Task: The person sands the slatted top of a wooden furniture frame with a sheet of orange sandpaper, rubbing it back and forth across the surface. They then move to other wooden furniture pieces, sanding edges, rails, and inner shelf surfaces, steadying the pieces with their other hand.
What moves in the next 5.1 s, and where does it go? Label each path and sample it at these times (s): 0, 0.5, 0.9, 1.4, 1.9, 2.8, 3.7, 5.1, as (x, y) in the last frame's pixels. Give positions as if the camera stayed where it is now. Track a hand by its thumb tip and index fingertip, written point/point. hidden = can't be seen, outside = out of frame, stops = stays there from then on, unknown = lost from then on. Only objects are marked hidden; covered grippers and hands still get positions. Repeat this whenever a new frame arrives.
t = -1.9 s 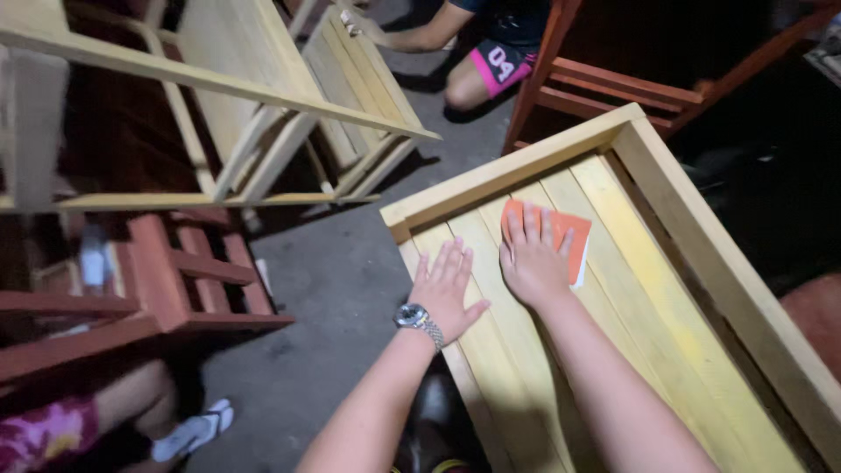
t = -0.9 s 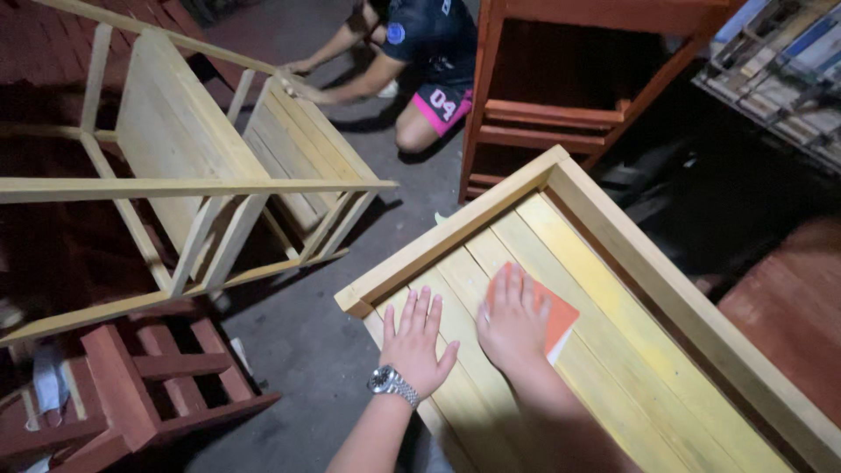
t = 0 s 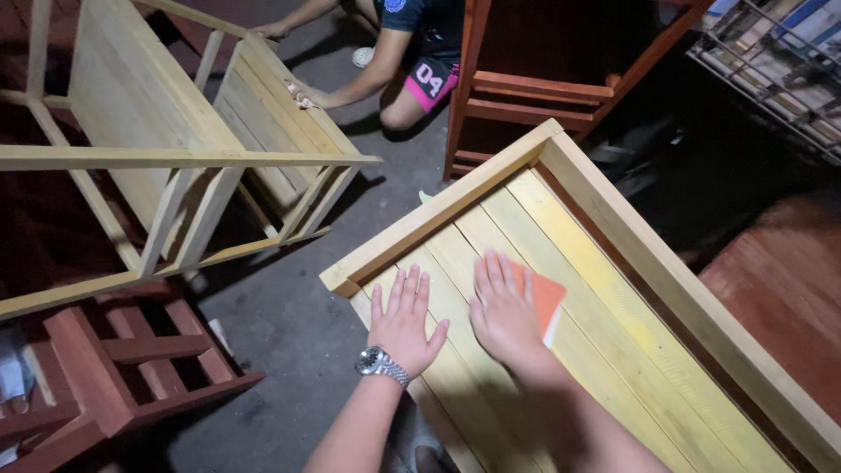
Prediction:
orange sandpaper sheet: (526, 298) (515, 305) (482, 271) (496, 260) (525, 250) (566, 294) (545, 236) (613, 437)
left hand: (445, 323)/(422, 273) (445, 318)/(420, 272) (431, 313)/(417, 271) (444, 313)/(427, 269) (443, 315)/(423, 270) (474, 324)/(457, 272) (470, 329)/(456, 275) (471, 331)/(448, 278)
right hand: (474, 299)/(482, 258) (468, 321)/(468, 276) (435, 288)/(436, 245) (446, 268)/(458, 226) (477, 244)/(492, 208) (515, 293)/(522, 251) (501, 234)/(514, 199) (553, 422)/(574, 375)

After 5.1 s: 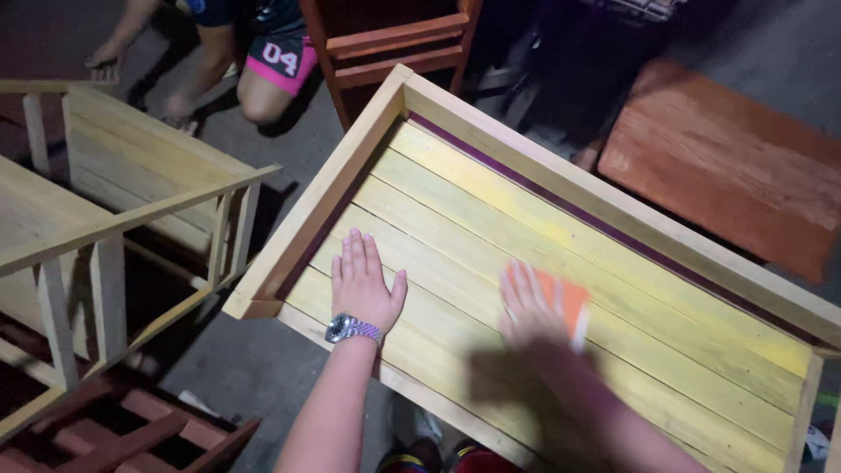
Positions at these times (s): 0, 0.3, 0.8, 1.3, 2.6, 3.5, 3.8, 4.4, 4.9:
orange sandpaper sheet: (551, 305) (489, 277) (501, 333) (506, 361) (458, 357) (440, 303) (495, 317) (519, 316) (526, 316)
left hand: (402, 272)/(363, 234) (400, 264)/(369, 228) (373, 300)/(355, 266) (371, 294)/(346, 255) (356, 280)/(348, 262) (349, 269)/(344, 249) (352, 271)/(342, 248) (354, 280)/(340, 252) (354, 284)/(341, 251)
right hand: (502, 316)/(504, 270) (444, 286)/(449, 244) (454, 346)/(451, 300) (467, 393)/(452, 346) (444, 407)/(408, 374) (413, 334)/(389, 297) (465, 351)/(448, 308) (482, 343)/(468, 300) (486, 342)/(471, 300)

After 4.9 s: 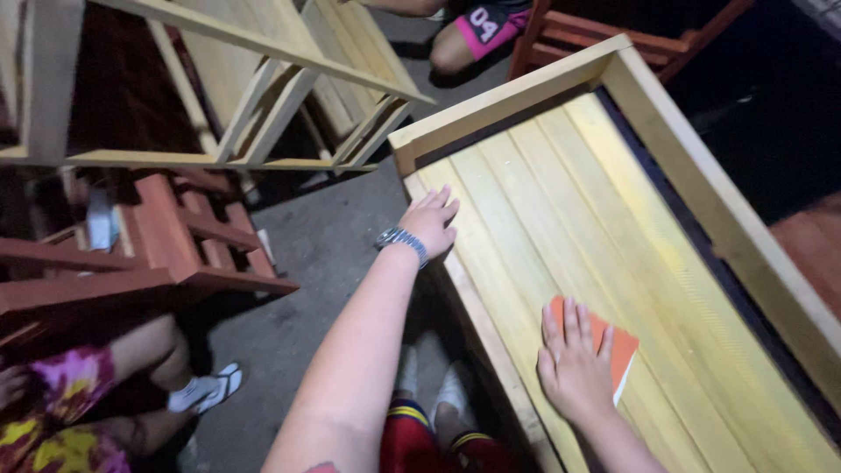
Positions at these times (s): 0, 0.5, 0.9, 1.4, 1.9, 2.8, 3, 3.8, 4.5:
orange sandpaper sheet: (593, 346) (587, 322) (591, 288) (632, 327) (648, 355) (621, 270) (649, 306) (719, 387) (710, 356)
left hand: (454, 231)/(458, 201) (453, 235)/(451, 205) (515, 266)/(501, 222) (525, 289)/(516, 236) (521, 287)/(509, 230) (546, 297)/(557, 252) (544, 296)/(555, 252) (548, 306)/(557, 256) (545, 306)/(554, 256)
right hand: (539, 346)/(547, 303) (540, 324)/(550, 282) (539, 286)/(557, 249) (575, 320)/(598, 280) (590, 341)/(614, 302) (574, 258)/(594, 226) (603, 293)/(619, 259) (661, 360)/(694, 329) (662, 325)/(697, 300)

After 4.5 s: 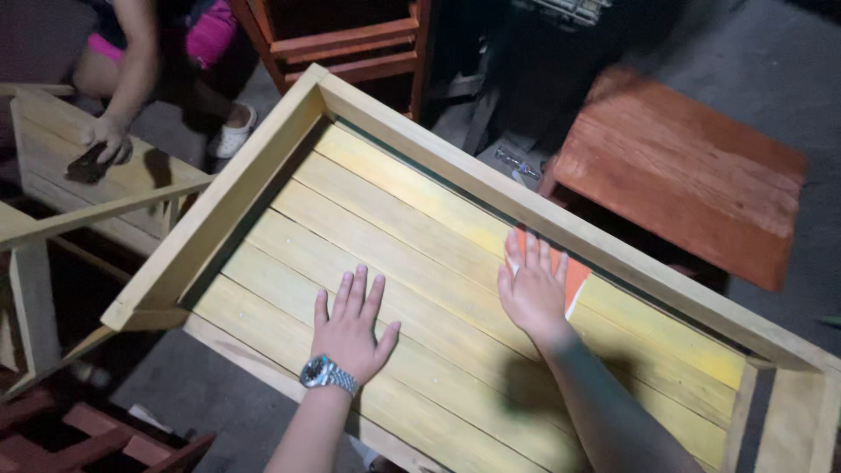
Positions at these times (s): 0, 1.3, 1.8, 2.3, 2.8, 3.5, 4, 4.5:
orange sandpaper sheet: (547, 273) (545, 267) (470, 250) (422, 249) (518, 349) (502, 410) (526, 451) (460, 418)
left hand: (395, 324)/(378, 273) (398, 324)/(379, 274) (398, 322)/(372, 271) (403, 321)/(374, 268) (410, 328)/(391, 277) (391, 359)/(377, 307) (389, 360)/(360, 314) (392, 359)/(355, 308)
right hand: (502, 269)/(515, 232) (503, 263)/(512, 226) (433, 266)/(429, 226) (381, 268)/(376, 232) (471, 367)/(470, 323) (453, 423)/(455, 374) outside/(477, 427) (427, 465)/(405, 425)

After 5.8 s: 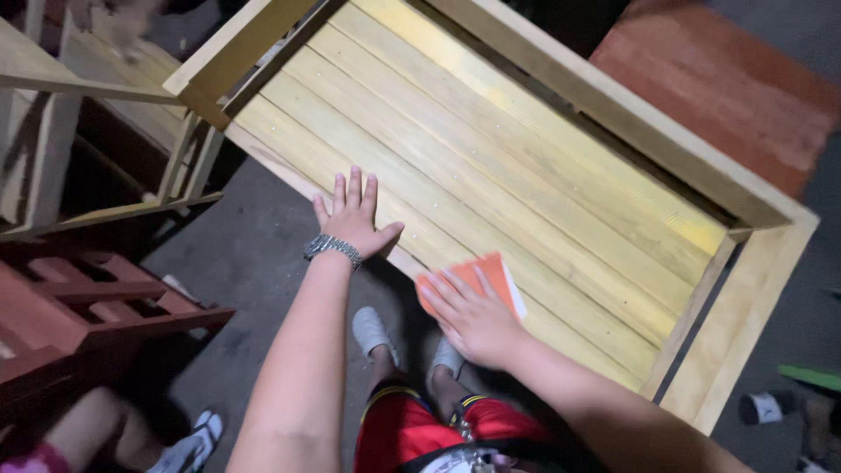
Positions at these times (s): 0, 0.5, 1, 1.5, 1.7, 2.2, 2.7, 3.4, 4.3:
orange sandpaper sheet: (470, 292) (446, 271) (475, 267) (529, 292) (511, 273) (515, 259) (576, 289) (586, 285) (527, 201)
left hand: (402, 228)/(370, 174) (401, 228)/(371, 173) (402, 228)/(368, 178) (448, 241)/(429, 196) (440, 232)/(429, 198) (449, 228)/(430, 190) (469, 241)/(431, 190) (471, 240)/(458, 192) (470, 239)/(452, 187)
right hand: (441, 325)/(424, 284) (419, 310)/(401, 271) (438, 289)/(436, 251) (482, 305)/(486, 261) (469, 290)/(468, 248) (469, 266)/(477, 224) (522, 287)/(531, 245) (536, 275)/(552, 236) (482, 203)/(489, 167)

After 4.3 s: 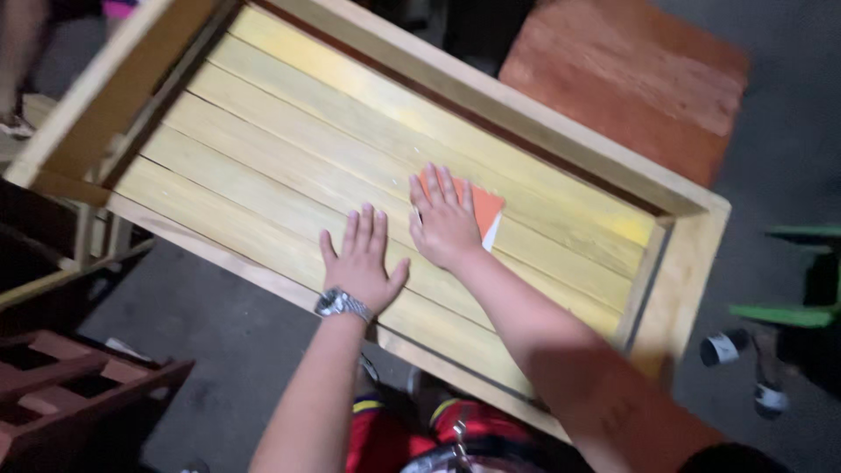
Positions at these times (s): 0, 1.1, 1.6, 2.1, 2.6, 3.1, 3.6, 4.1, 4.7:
orange sandpaper sheet: (460, 210) (547, 239) (549, 228) (459, 190) (533, 222) (624, 275) (594, 285) (498, 270) (461, 303)
left hand: (406, 262)/(379, 211) (412, 261)/(397, 211) (406, 262)/(386, 214) (405, 263)/(388, 217) (407, 264)/(388, 217) (407, 266)/(388, 220) (407, 266)/(387, 219) (414, 276)/(411, 227) (414, 278)/(414, 230)
right hand: (415, 219)/(417, 181) (499, 235)/(512, 194) (508, 218)/(519, 186) (423, 195)/(419, 160) (493, 209)/(507, 179) (600, 239)/(634, 218) (555, 260)/(573, 229) (461, 266)/(467, 232) (420, 292)/(438, 258)

